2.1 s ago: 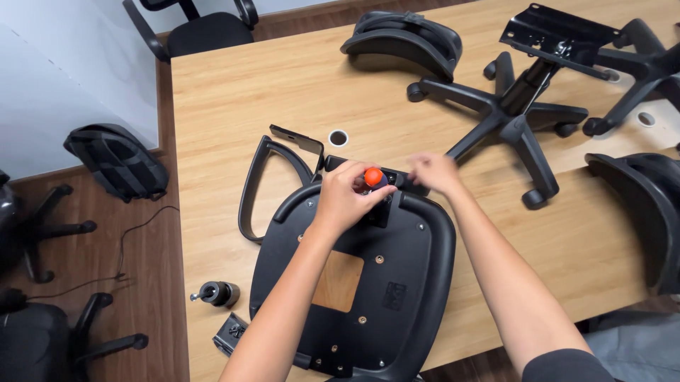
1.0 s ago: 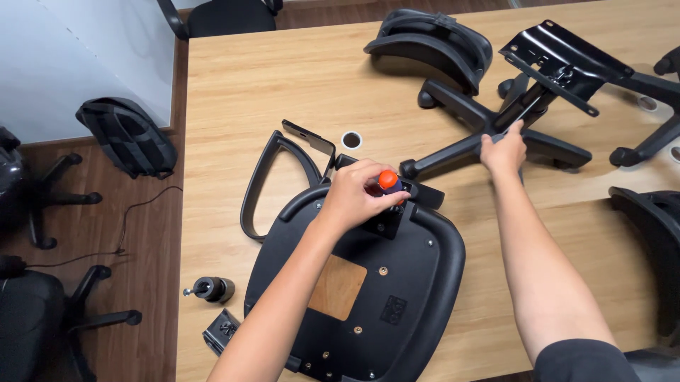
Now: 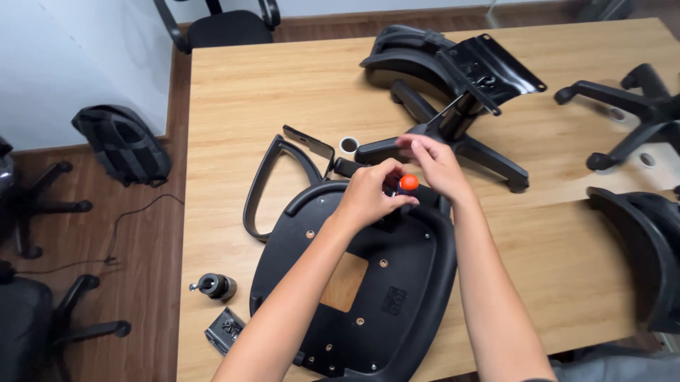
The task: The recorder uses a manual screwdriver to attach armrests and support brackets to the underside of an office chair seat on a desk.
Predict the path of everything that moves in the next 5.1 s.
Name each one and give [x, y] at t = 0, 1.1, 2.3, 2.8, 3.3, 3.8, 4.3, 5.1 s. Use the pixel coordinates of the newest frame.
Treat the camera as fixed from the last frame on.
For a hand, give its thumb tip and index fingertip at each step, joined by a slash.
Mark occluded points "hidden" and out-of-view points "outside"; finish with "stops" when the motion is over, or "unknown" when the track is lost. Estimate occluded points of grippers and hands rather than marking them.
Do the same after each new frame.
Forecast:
orange and blue screwdriver: [408, 185] [410, 208] [415, 210] [411, 210] [411, 211] [407, 208] [410, 211] [398, 223]
left hand: [418, 204]/[402, 175] [385, 226]/[375, 176] [382, 238]/[387, 184] [381, 239]/[387, 185] [382, 239]/[387, 185] [380, 238]/[385, 185] [379, 237]/[385, 184] [379, 233]/[386, 181]
right hand: [415, 143]/[404, 136] [419, 217]/[425, 211] [430, 216]/[437, 210] [424, 213]/[434, 207] [425, 222]/[431, 217] [424, 217]/[428, 216] [428, 223]/[431, 215] [409, 225]/[414, 225]

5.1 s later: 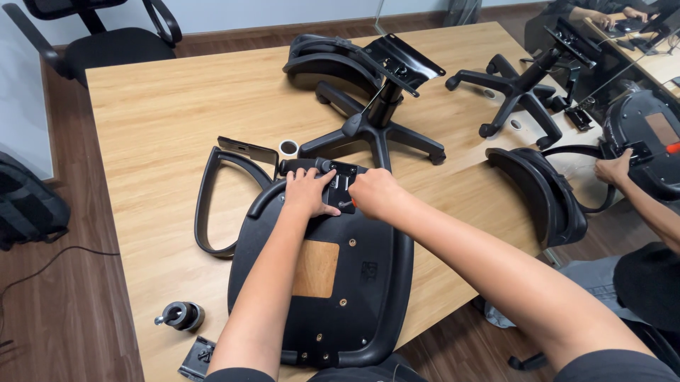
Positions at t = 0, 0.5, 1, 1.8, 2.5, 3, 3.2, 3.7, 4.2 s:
right hand: [363, 201]/[368, 200] [368, 200]/[370, 200] [363, 207]/[374, 208] [364, 203]/[366, 198] [370, 206]/[369, 193] [366, 210]/[366, 204] [362, 212]/[366, 207] [372, 216]/[374, 213] [372, 221]/[373, 212]

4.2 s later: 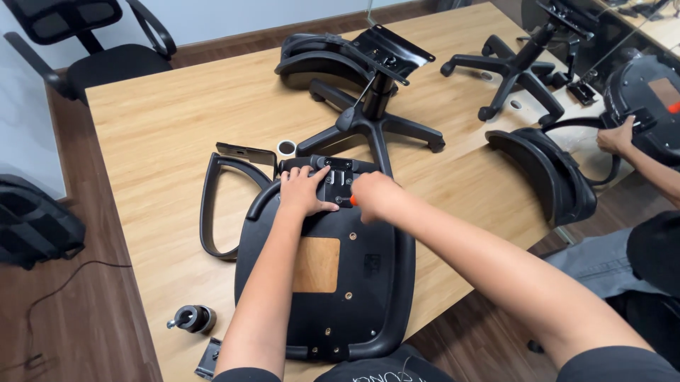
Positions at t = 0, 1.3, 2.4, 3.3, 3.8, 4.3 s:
orange and blue screwdriver: [354, 199] [344, 198] [368, 179] [382, 189] [420, 192] [449, 205]
black chair seat with bracket: [323, 264] [323, 264] [338, 273] [341, 282] [352, 277] [366, 252]
left hand: [336, 212]/[327, 167] [334, 213]/[323, 169] [259, 262]/[240, 264] [260, 248]/[251, 270] [277, 225]/[270, 246] [317, 185]/[299, 194]
right hand: [368, 214]/[368, 205] [356, 202]/[357, 194] [362, 184]/[373, 176] [379, 216]/[389, 197] [412, 221]/[425, 203] [437, 230]/[445, 218]

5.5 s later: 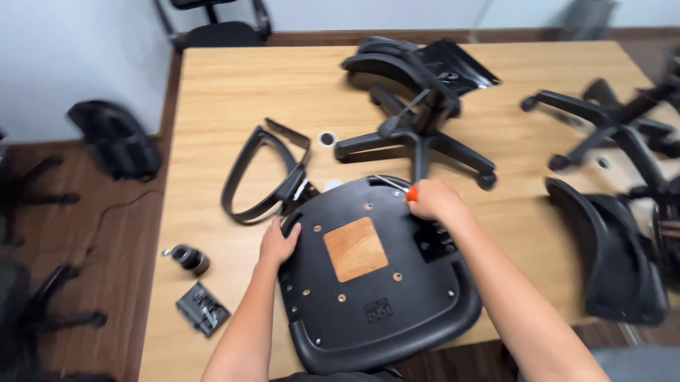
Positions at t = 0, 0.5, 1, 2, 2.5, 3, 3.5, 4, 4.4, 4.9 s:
orange and blue screwdriver: [411, 194] [302, 216] [299, 226] [452, 257] [490, 263] [484, 262] [480, 256] [456, 250] [373, 255] [276, 247]
black chair seat with bracket: [370, 265] [353, 289] [342, 308] [342, 369] [338, 338] [351, 312] [350, 303] [337, 360] [337, 356] [319, 333]
left hand: [299, 224]/[279, 218] [272, 287]/[277, 309] [256, 294]/[261, 317] [279, 295]/[233, 287] [357, 282]/[268, 271] [429, 287]/[356, 273] [429, 291]/[357, 275] [284, 293]/[219, 282] [234, 297]/[223, 296] [229, 287]/[227, 285]
right hand: [406, 203]/[419, 201] [301, 228]/[312, 217] [285, 243]/[319, 232] [415, 264]/[433, 264] [466, 249]/[459, 254] [481, 247]/[459, 243] [476, 248]/[460, 237] [432, 241]/[439, 262] [342, 263]/[373, 260] [263, 254]/[282, 249]

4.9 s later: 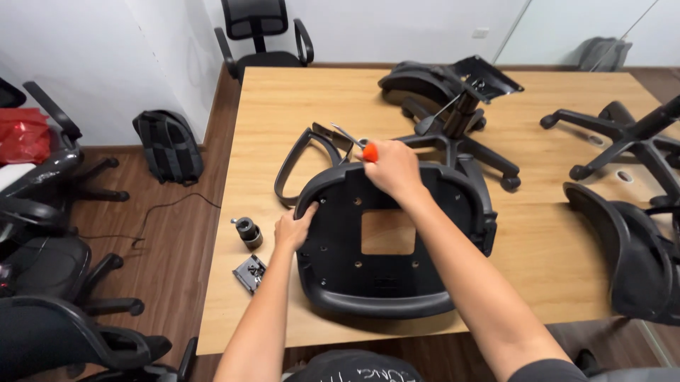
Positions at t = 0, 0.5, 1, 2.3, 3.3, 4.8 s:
orange and blue screwdriver: [370, 153] [358, 162] [353, 185] [318, 230] [311, 217] [315, 198]
black chair seat with bracket: [390, 239] [375, 233] [372, 244] [375, 243] [373, 242] [368, 216]
left hand: [315, 204]/[307, 213] [303, 203]/[298, 210] [317, 211]/[309, 199] [316, 207]/[308, 196] [317, 206]/[307, 193] [321, 191]/[311, 174]
right hand: [361, 155]/[372, 157] [344, 162]/[356, 161] [336, 187]/[348, 179] [315, 237]/[323, 236] [308, 252]/[319, 223] [319, 217]/[324, 211]

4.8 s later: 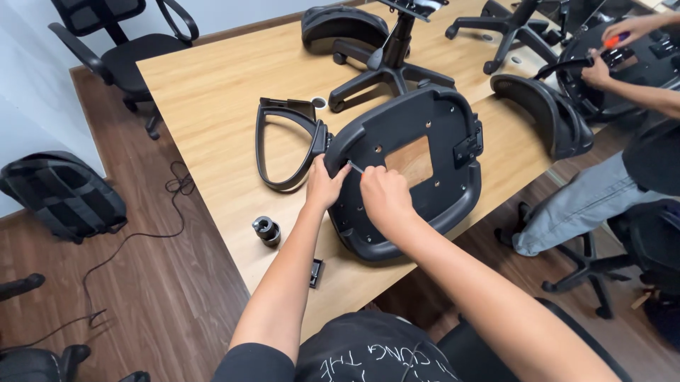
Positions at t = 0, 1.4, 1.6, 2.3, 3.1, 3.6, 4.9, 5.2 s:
orange and blue screwdriver: [362, 173] [358, 178] [361, 185] [356, 172] [361, 177] [361, 174] [364, 179] [411, 163]
right hand: [376, 189]/[377, 181] [371, 197]/[372, 187] [368, 190]/[370, 197] [361, 206]/[370, 172] [363, 184]/[371, 185] [363, 187]/[371, 195] [371, 187]/[379, 186] [411, 173]/[419, 169]

